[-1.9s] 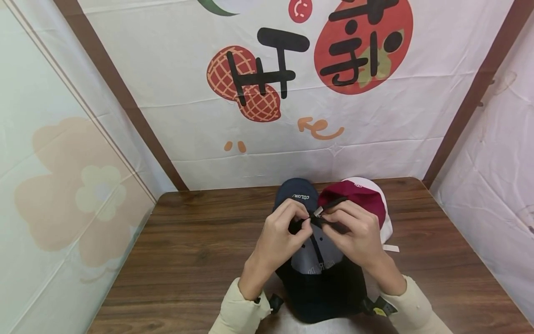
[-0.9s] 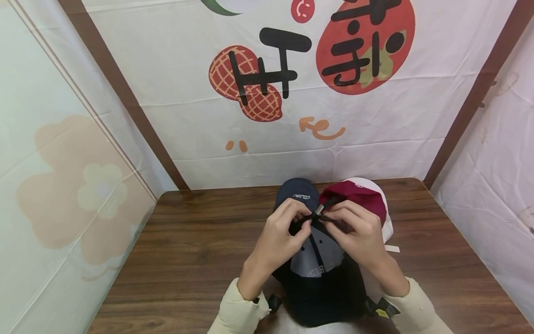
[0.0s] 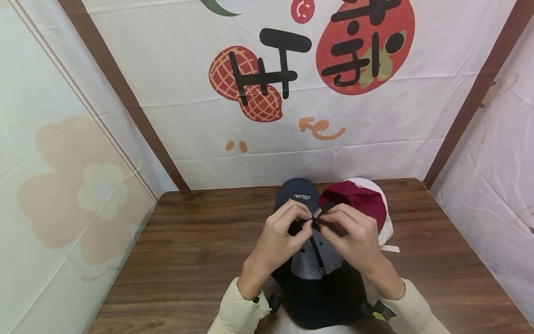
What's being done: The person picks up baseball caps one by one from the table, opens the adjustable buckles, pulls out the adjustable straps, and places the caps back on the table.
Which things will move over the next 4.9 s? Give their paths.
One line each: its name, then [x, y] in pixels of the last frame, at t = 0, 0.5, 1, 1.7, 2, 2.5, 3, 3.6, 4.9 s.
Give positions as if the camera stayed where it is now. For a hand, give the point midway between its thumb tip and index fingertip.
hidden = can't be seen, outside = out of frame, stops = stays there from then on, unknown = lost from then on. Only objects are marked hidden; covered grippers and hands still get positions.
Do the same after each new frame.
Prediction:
black baseball cap: [319, 272] [319, 271] [319, 271] [319, 270] [321, 270] [324, 267] [330, 265] [331, 265] [326, 270]
left hand: [299, 220] [295, 220] [294, 220] [291, 221] [291, 221] [285, 220] [286, 219] [302, 230] [300, 219]
right hand: [310, 219] [314, 218] [313, 217] [316, 216] [317, 216] [324, 211] [330, 208] [329, 208] [321, 215]

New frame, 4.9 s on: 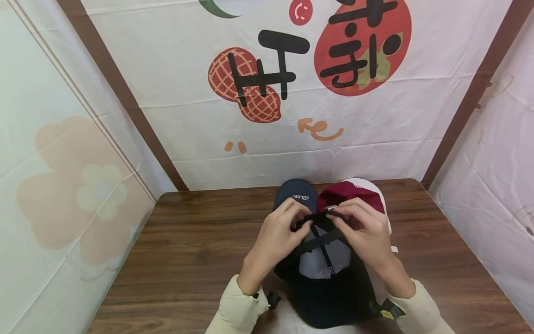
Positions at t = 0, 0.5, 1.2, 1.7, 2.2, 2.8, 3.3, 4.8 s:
black baseball cap: [325, 269] [321, 269] [307, 258] [296, 252] [288, 248] [285, 248] [285, 238] [286, 200]
left hand: [299, 219] [288, 211] [275, 203] [263, 200] [255, 198] [252, 198] [248, 198] [252, 200]
right hand: [319, 215] [312, 219] [310, 223] [306, 227] [308, 235] [307, 240] [307, 233] [313, 197]

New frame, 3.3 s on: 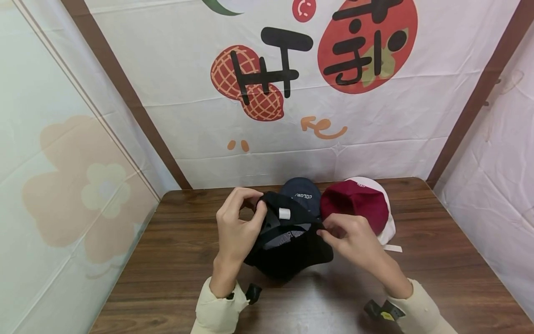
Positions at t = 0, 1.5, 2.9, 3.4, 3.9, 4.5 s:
black baseball cap: [288, 238] [289, 199] [291, 193] [295, 196] [298, 213] [298, 215]
left hand: [251, 197] [255, 199] [273, 198] [278, 202] [290, 223] [297, 237]
right hand: [310, 232] [316, 196] [310, 191] [312, 191] [313, 196] [309, 201]

